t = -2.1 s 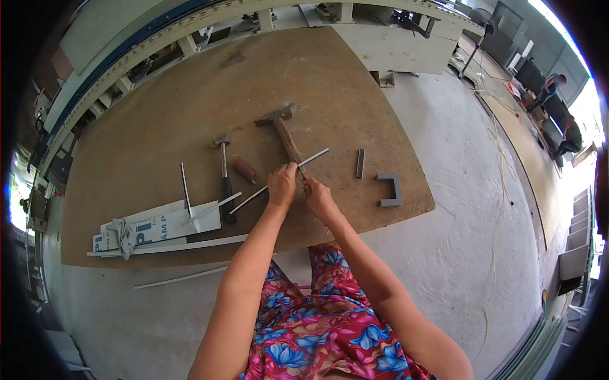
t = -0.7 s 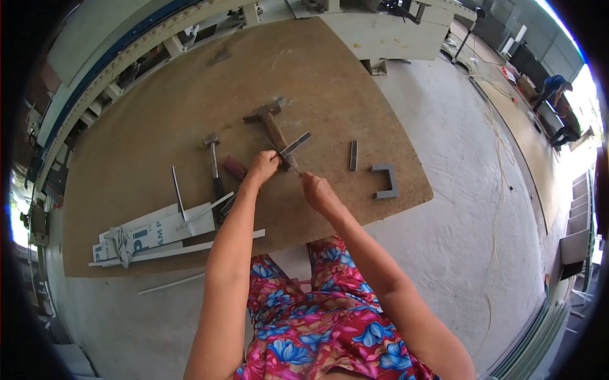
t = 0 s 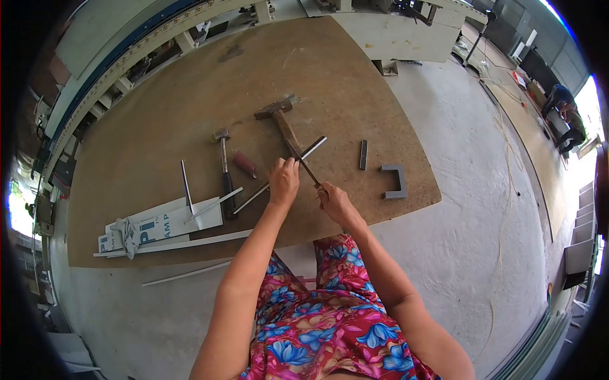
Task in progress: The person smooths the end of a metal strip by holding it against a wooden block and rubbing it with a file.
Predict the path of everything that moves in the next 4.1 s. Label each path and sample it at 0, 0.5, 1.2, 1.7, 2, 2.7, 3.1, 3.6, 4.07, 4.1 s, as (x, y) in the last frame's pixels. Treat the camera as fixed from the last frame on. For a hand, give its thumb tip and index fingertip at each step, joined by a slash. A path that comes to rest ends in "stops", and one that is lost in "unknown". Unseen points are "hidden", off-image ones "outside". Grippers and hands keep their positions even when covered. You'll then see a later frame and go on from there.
flat file with cloth-wrapped handle: (317, 182) (315, 178) (306, 167) (316, 161) (343, 164) (325, 164) stops
long metal strip: (265, 187) (262, 189) (263, 190) (263, 191) (238, 171) (241, 179) (241, 186) stops
short metal strip offcut: (314, 146) (315, 147) (314, 149) (301, 135) stops
left hand: (295, 164)/(291, 164) (295, 163)/(292, 161) (295, 164)/(292, 162) (297, 165)/(292, 162) (271, 145)/(267, 137) (253, 160)/(247, 146) (309, 156)/(307, 148) (365, 161)/(357, 154) stops
right hand: (320, 193)/(320, 189) (322, 190)/(320, 183) (312, 177)/(311, 175) (320, 174)/(317, 168) (343, 179)/(348, 159) (381, 179)/(385, 167) (397, 185)/(406, 178) stops

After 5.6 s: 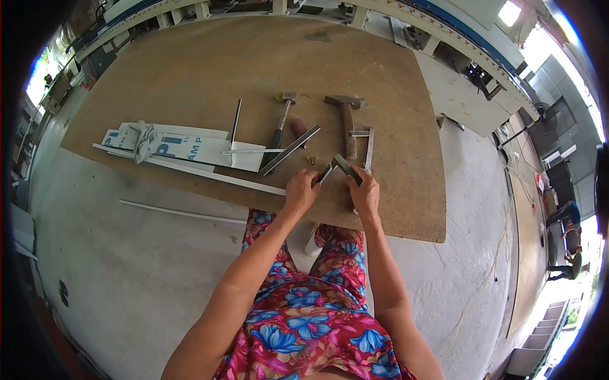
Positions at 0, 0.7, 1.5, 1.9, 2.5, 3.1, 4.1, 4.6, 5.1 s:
short dark metal strip: (324, 175) (322, 168) (325, 160) (321, 160) stops
gray U-shaped metal block: (349, 170) (345, 168) (345, 165) (338, 165) stops
left hand: (318, 184)/(316, 174) (315, 180)/(313, 169) (318, 168)/(318, 161) (317, 167)/(316, 158) (293, 157)/(292, 151) (287, 167)/(288, 163) (269, 176)/(268, 168) (293, 181)/(293, 173) (293, 174)/(293, 166)
right hand: (351, 179)/(354, 167) (346, 177)/(351, 165) (343, 166)/(344, 149) (344, 168)/(339, 154) stops

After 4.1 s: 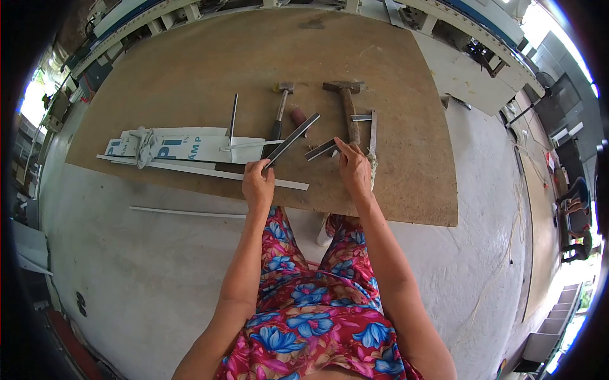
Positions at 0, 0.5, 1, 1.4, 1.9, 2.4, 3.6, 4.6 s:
left hand: (270, 169)/(268, 160) (294, 172)/(293, 163) (293, 164)/(292, 156) (308, 154)/(305, 141) (321, 153)/(321, 142) (322, 154)/(322, 143) stops
right hand: (345, 154)/(338, 139) (345, 154)/(339, 139) (346, 154)/(339, 138) (348, 159)/(340, 139) (349, 159)/(340, 139) (348, 157)/(348, 133) (372, 151)/(374, 141) (315, 123)/(309, 110)

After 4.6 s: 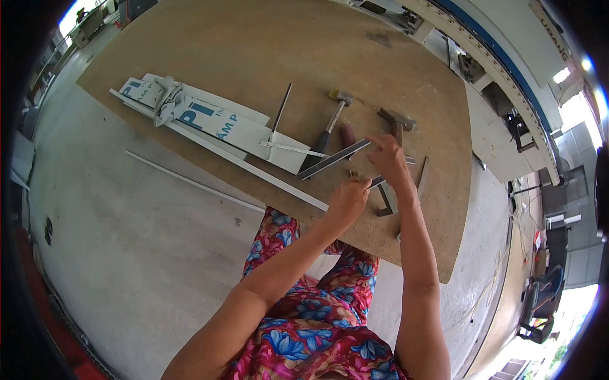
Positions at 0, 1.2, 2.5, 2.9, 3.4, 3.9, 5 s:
long metal strip: (334, 159) (352, 115) (362, 128) stops
right hand: (371, 155)/(369, 138) (353, 127)/(359, 123) (354, 166)/(357, 165) (383, 162)/(384, 161) (387, 179)/(389, 175) stops

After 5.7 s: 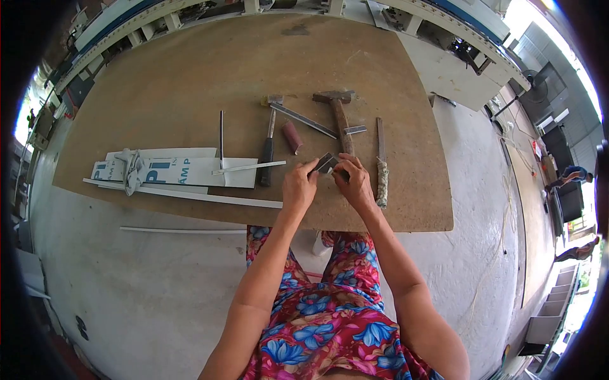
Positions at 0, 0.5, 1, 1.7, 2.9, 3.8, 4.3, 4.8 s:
short dark metal strip: (321, 163) (311, 173) (318, 176) (315, 170) (328, 160) stops
left hand: (316, 172)/(316, 159) (305, 182)/(304, 170) (311, 184)/(310, 174) (311, 179)/(307, 169) (321, 168)/(319, 158) stops
right hand: (336, 175)/(339, 168) (340, 173)/(342, 166) (341, 171)/(343, 167) (338, 171)/(342, 167) (341, 172)/(342, 167) (341, 153)/(343, 148) (337, 154)/(339, 149) (337, 153)/(339, 151)

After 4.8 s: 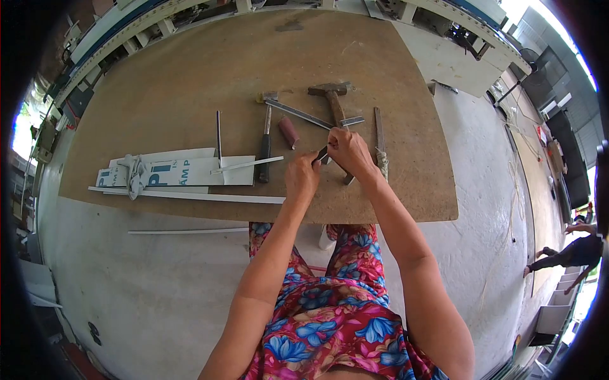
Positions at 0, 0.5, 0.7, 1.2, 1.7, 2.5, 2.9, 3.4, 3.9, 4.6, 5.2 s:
large wooden-handled hammer: (338, 110) (338, 110) (338, 110) (338, 110) (338, 110) (338, 110) (338, 108) (363, 105) (363, 158) (357, 155) (352, 154)
right hand: (333, 145)/(335, 143) (333, 145)/(334, 143) (333, 144)/(334, 142) (334, 144)/(334, 143) (332, 148)/(333, 141) (359, 116)/(365, 107) (339, 125)/(348, 116) (362, 140)/(362, 133) (365, 180)/(367, 160) (358, 176)/(362, 149) (355, 177)/(359, 149)

